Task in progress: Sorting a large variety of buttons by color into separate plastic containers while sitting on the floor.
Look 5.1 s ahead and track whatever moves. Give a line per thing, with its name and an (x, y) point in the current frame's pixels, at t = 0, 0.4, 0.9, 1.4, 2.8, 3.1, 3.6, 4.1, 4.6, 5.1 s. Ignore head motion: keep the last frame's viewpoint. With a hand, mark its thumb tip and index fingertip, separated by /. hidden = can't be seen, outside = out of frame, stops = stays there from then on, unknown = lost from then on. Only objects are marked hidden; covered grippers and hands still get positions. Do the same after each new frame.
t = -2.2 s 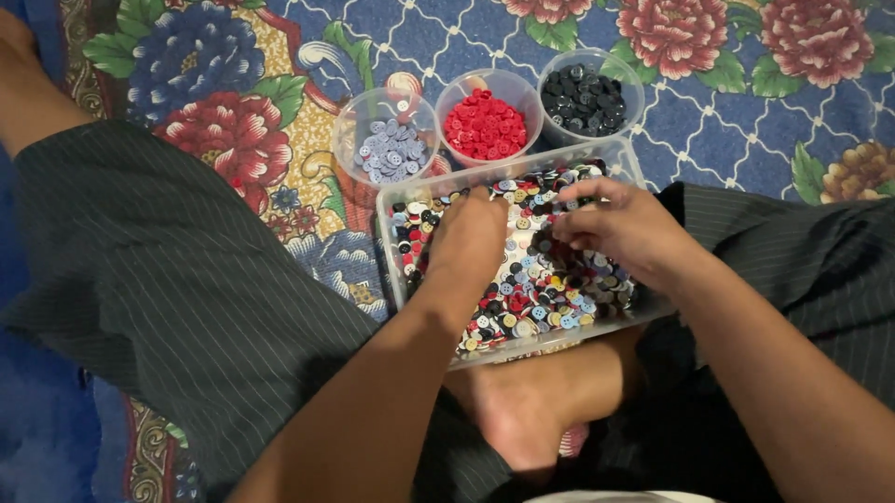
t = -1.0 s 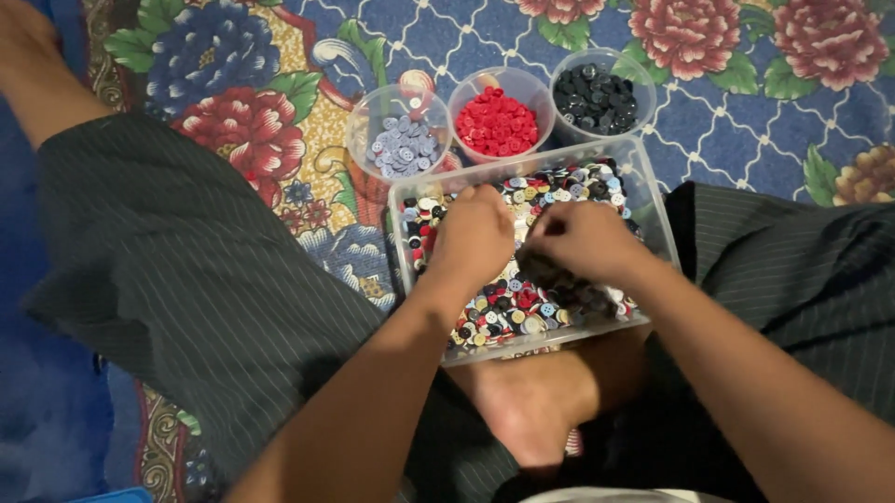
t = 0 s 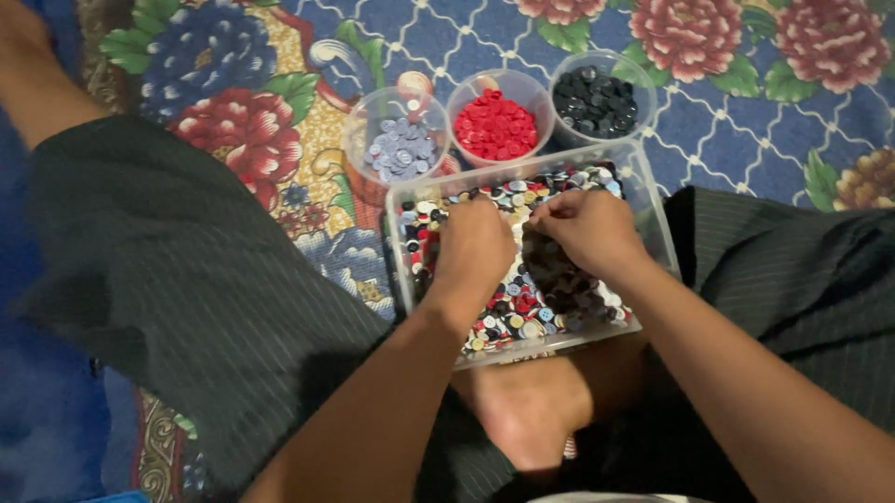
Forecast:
left hand: (499, 225)/(487, 225) (489, 236)/(495, 243) (494, 227)/(488, 222) (490, 218)/(484, 215) (484, 179)/(488, 190) (508, 304)/(512, 305) (507, 270)/(505, 273) (509, 289)/(507, 280) (530, 283)/(538, 282) (522, 294)/(515, 271)
right hand: (539, 226)/(543, 221) (533, 221)/(539, 215) (558, 218)/(563, 221) (562, 221)/(565, 212) (572, 197)/(567, 197) (569, 318)/(569, 300) (572, 260)/(568, 246) (585, 282)/(571, 260) (592, 277)/(571, 258) (583, 287)/(579, 274)

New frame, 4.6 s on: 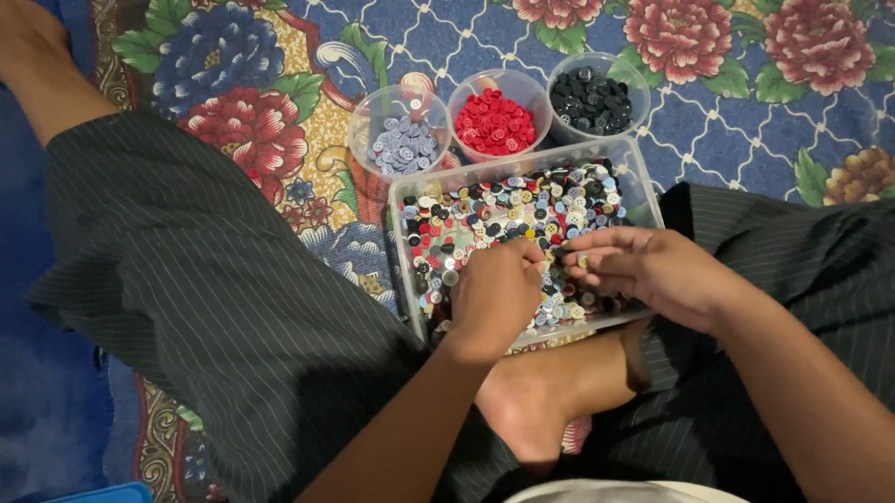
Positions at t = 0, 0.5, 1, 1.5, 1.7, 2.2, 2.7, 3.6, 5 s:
bunch of gray-blue buttons: hidden hidden hidden (609, 241) (592, 253) (563, 263) (568, 260) (576, 254) hidden
left hand: (532, 269)/(540, 269) (524, 281)/(518, 259) (538, 285)/(527, 265) (530, 271)/(523, 274) (530, 271)/(526, 265) (510, 267)/(517, 257) (533, 301)/(533, 302) (520, 296)/(515, 295) (521, 265)/(520, 261)
right hand: (594, 262)/(573, 245) (585, 273)/(580, 262) (574, 287)/(562, 266) (585, 257)/(589, 246) (568, 273)/(573, 260) (546, 282)/(548, 268) (588, 255)/(573, 257) (546, 274)/(550, 268) (578, 247)/(581, 240)

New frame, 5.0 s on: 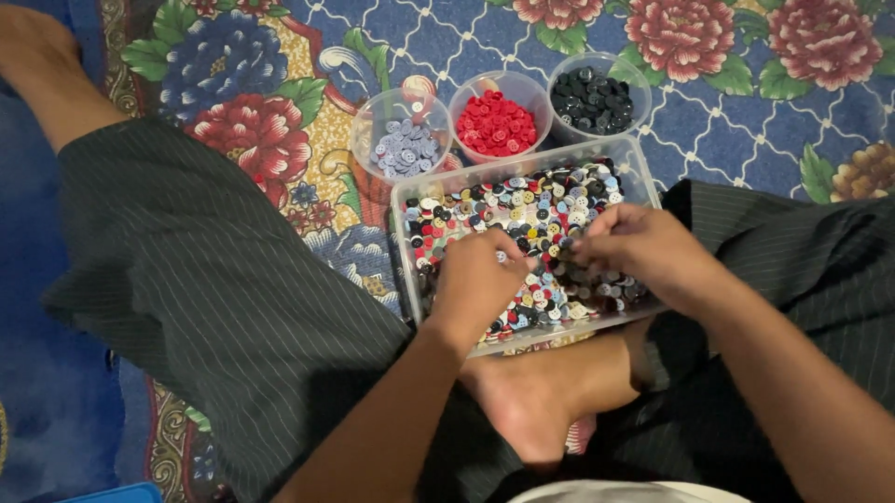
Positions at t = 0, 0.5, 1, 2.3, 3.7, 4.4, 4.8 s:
bunch of gray-blue buttons: hidden (599, 259) (594, 234) hidden hidden hidden hidden
left hand: (523, 266)/(521, 262) (495, 263)/(490, 244) (532, 279)/(521, 262) (515, 255)/(522, 259) (503, 247)/(504, 255) (517, 242)/(519, 245) (503, 247)/(505, 249)
right hand: (580, 248)/(583, 241) (574, 280)/(576, 271) (569, 247)/(574, 242) (584, 259)/(587, 252) (537, 291)/(547, 279) (572, 252)/(559, 241) (562, 253)/(550, 251)

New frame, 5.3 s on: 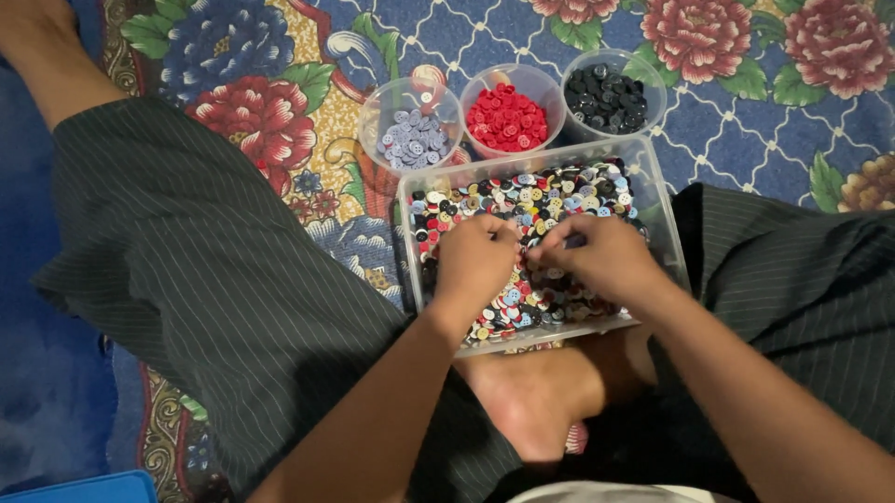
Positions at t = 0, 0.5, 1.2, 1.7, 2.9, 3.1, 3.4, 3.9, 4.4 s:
bunch of gray-blue buttons: (575, 240) (569, 249) (572, 240) hidden (583, 238) (586, 230) (568, 234) (564, 225) (561, 217)
left hand: (511, 230)/(514, 240) (511, 230)/(507, 234) (520, 219)/(518, 216) (523, 221)/(515, 226) (523, 251)/(516, 256) (522, 251)/(509, 254) (521, 245)/(521, 244) (521, 263)/(511, 244) (515, 248)/(510, 249)
right hand: (542, 259)/(545, 254) (542, 269)/(546, 263) (541, 258)/(540, 248) (591, 238)/(589, 227) (573, 250)/(562, 247) (561, 241)/(565, 235) (555, 247)/(552, 235) (578, 243)/(575, 227) (540, 234)/(547, 220)

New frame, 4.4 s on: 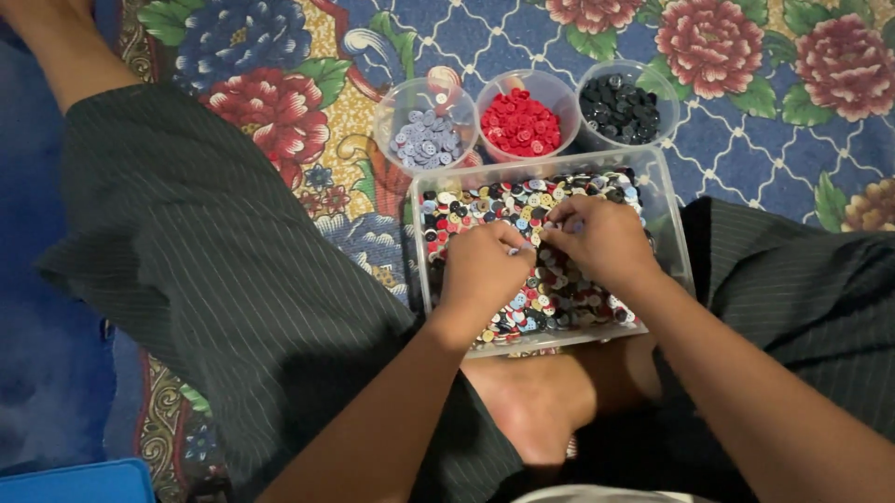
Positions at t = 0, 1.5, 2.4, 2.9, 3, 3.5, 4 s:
bunch of gray-blue buttons: (572, 224) (616, 232) (592, 220) (579, 214) (563, 207) (570, 212) (584, 249)
left hand: (526, 253)/(521, 254) (502, 220)/(502, 231) (510, 229)/(500, 224) (508, 221)/(506, 225) (507, 229)/(506, 229) (497, 225)/(492, 227) (502, 239)/(486, 225)
right hand: (551, 240)/(557, 226) (606, 213)/(601, 215) (569, 231)/(570, 229) (565, 195)/(556, 197) (545, 190)/(543, 196) (546, 189)/(554, 199) (562, 227)/(553, 233)

